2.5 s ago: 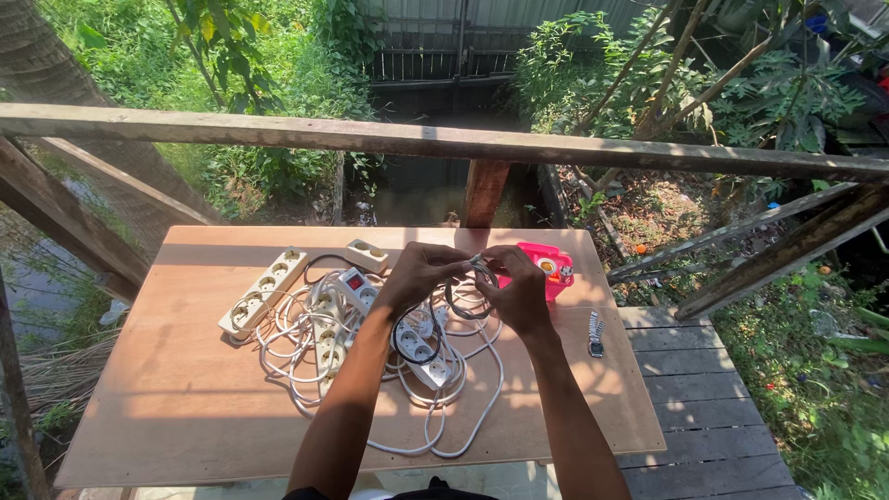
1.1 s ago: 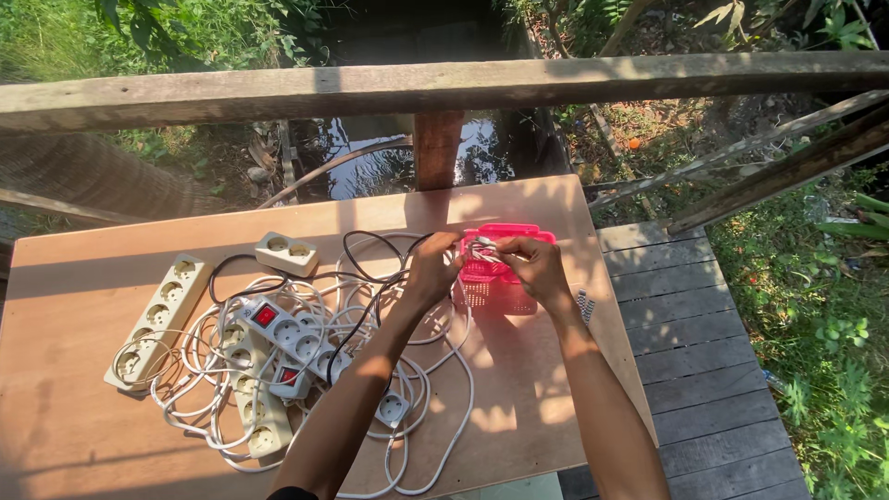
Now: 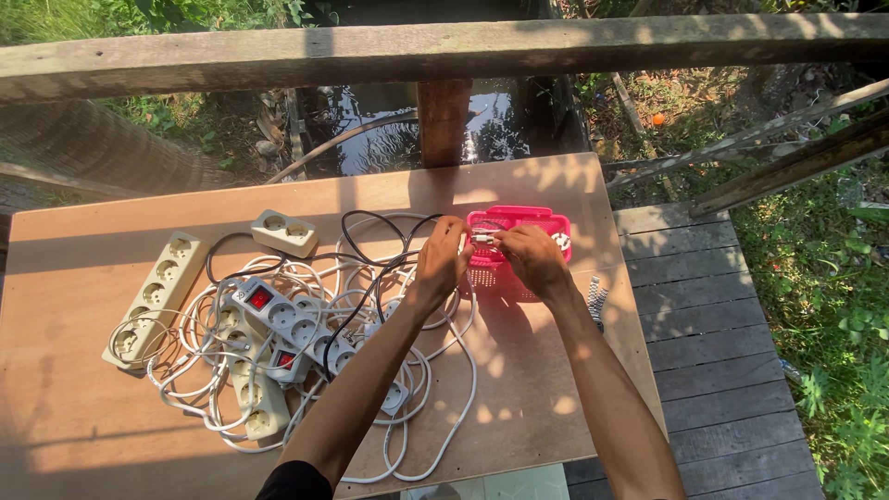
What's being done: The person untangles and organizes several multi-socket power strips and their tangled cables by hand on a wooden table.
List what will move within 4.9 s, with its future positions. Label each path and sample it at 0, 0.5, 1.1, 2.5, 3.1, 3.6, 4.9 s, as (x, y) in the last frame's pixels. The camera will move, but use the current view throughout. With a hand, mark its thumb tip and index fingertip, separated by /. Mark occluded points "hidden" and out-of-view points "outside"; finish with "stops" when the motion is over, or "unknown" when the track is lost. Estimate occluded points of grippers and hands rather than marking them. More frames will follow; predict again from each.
small coiled white cable: (485, 235) (480, 240) (470, 232) (476, 229) (503, 233) (513, 279) (513, 279)
left hand: (471, 249)/(468, 233) (468, 252)/(466, 243) (459, 245)/(457, 241) (473, 244)/(467, 239) (449, 251)/(447, 239) (407, 265)/(406, 246) (435, 275)/(424, 246)
right hand: (499, 248)/(497, 238) (494, 253)/(492, 249) (487, 241)/(486, 243) (488, 239)/(490, 236) (507, 246)/(504, 240) (476, 269)/(471, 262) (445, 190)/(438, 185)

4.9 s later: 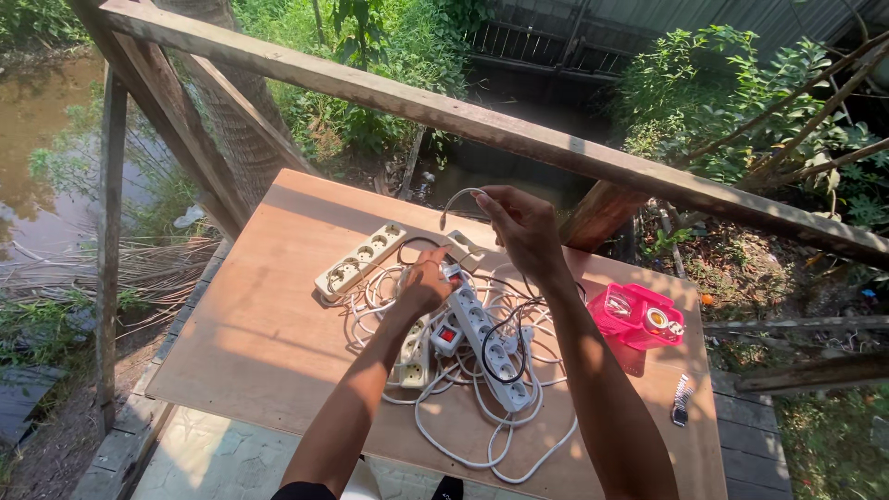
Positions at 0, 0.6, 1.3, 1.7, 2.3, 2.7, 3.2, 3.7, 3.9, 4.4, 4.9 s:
thin beige USB cable: (517, 264) (579, 211) (463, 259) (472, 255) (458, 251) (461, 247) (458, 270) (460, 266) (462, 264) (454, 275) (444, 256)
left hand: (457, 282)/(449, 252) (399, 225)/(385, 230) (453, 219)/(452, 224) (476, 275)/(473, 269) (442, 249)/(441, 245) (451, 255)/(447, 248) (453, 262)/(453, 256) (451, 264)/(447, 231) (452, 259)/(444, 231) (418, 235)/(417, 215) (365, 219)/(363, 214)
right hand: (482, 200)/(475, 195) (687, 132)/(680, 126) (479, 283)/(484, 266) (486, 253)/(471, 252) (482, 263)/(470, 259) (477, 261)/(459, 262) (467, 279)/(455, 271) (472, 293)/(460, 271) (480, 288)/(471, 264) (492, 283)/(489, 271) (533, 291)/(527, 294)

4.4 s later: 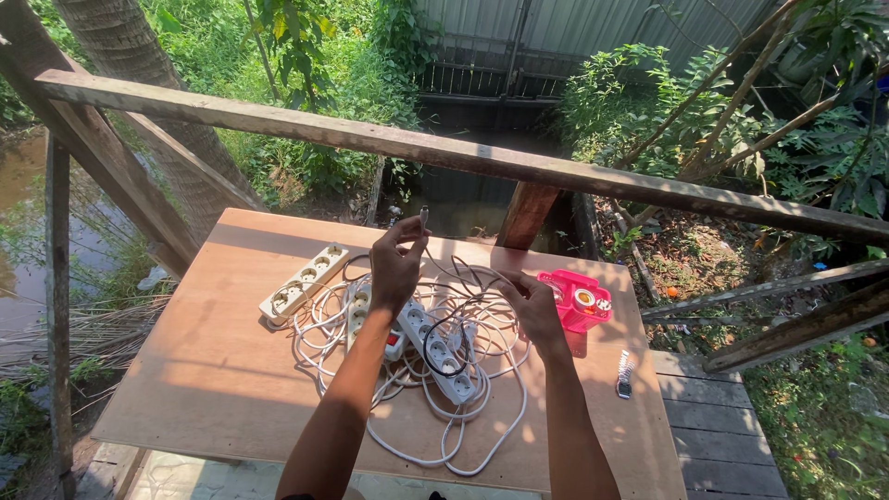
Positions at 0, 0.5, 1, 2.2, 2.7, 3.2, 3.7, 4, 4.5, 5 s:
thin beige USB cable: (461, 276) (451, 257) (461, 262) (443, 244) (456, 266) (459, 259) (462, 283) (460, 283) (463, 268) (457, 256)
left hand: (426, 236)/(425, 216) (373, 220)/(371, 214) (378, 222)/(376, 215) (393, 203)/(387, 201) (449, 242)/(454, 244) (450, 241)/(456, 237) (456, 272)/(460, 270) (459, 275)/(458, 271) (457, 263)/(449, 248) (442, 262)/(436, 249)
right hand: (500, 285)/(497, 272) (541, 293)/(535, 297) (560, 293)/(554, 290) (498, 257)/(486, 259) (468, 257)/(460, 240) (466, 258)/(462, 247) (467, 291)/(464, 280) (464, 286)/(460, 277) (469, 286)/(466, 275) (453, 285)/(451, 269)

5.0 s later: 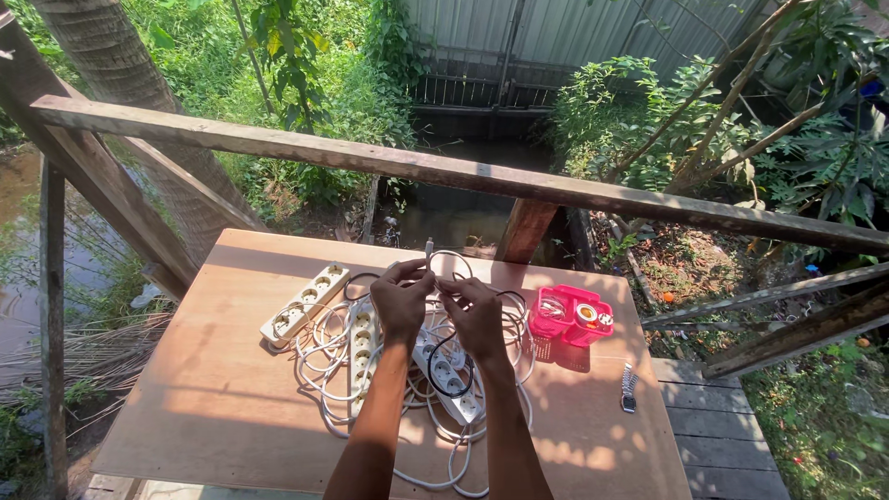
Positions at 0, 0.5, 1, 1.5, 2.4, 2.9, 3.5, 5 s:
thin beige USB cable: (446, 268) (435, 265) (399, 266) (408, 269) (398, 271) (400, 272) (407, 267) (429, 276)
left hand: (430, 274)/(426, 261) (422, 267)/(420, 264) (379, 267)/(376, 262) (390, 268)/(387, 266) (387, 276)/(392, 271) (395, 277)/(394, 263) (392, 267)/(394, 254) (418, 262)/(429, 257)
right hand: (441, 296)/(440, 280) (431, 290)/(431, 277) (421, 301)/(424, 293) (404, 295)/(414, 268) (406, 266)/(401, 244) (405, 273)/(411, 250) (419, 258)/(425, 237) (437, 267)/(441, 243)

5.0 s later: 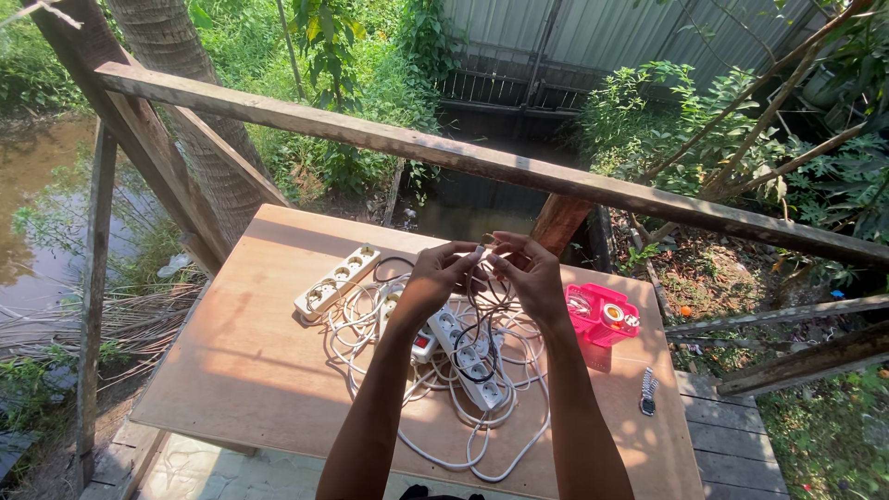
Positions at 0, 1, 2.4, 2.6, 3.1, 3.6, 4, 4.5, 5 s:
thin beige USB cable: (483, 268) (470, 259) (476, 240) (460, 257) (453, 262) (470, 268) (468, 271) (474, 270) (470, 278)
left hand: (476, 254)/(483, 249) (470, 260)/(464, 234) (464, 257)/(471, 250) (457, 259)/(449, 235) (443, 257)/(450, 251) (457, 259)/(462, 266) (450, 259)/(452, 268) (448, 256)/(471, 263) (446, 254)/(467, 260)
right hand: (492, 260)/(496, 236) (489, 264)/(483, 257) (495, 240)/(496, 226) (476, 257)/(470, 243) (468, 271)/(468, 255) (489, 262)/(481, 257) (492, 275)/(485, 261) (496, 265)/(495, 258) (490, 275)/(489, 269)

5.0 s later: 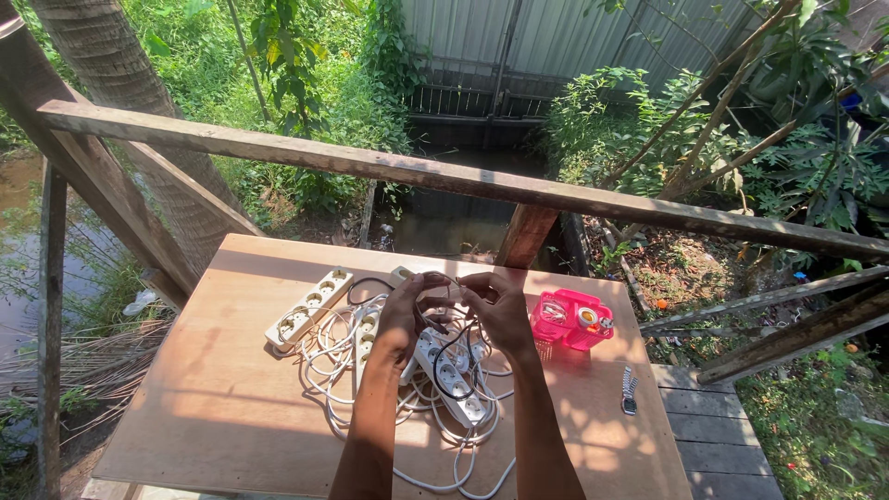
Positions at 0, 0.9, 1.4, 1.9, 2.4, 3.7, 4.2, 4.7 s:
thin beige USB cable: (443, 296) (446, 288) (460, 295) (465, 301) (465, 294) (443, 297) (442, 294) (433, 297)
left hand: (417, 273)/(440, 277) (422, 275)/(439, 276) (441, 279)/(449, 277) (459, 287)/(460, 282) (458, 282)/(469, 284) (429, 279)/(439, 284) (442, 287)/(452, 289) (419, 286)/(438, 289)
right hand: (463, 291)/(462, 285) (468, 293)/(470, 282) (476, 293)/(474, 285) (479, 298)/(485, 292) (479, 292)/(486, 291) (462, 299)/(466, 292) (455, 293)/(468, 287) (462, 296)/(451, 284)

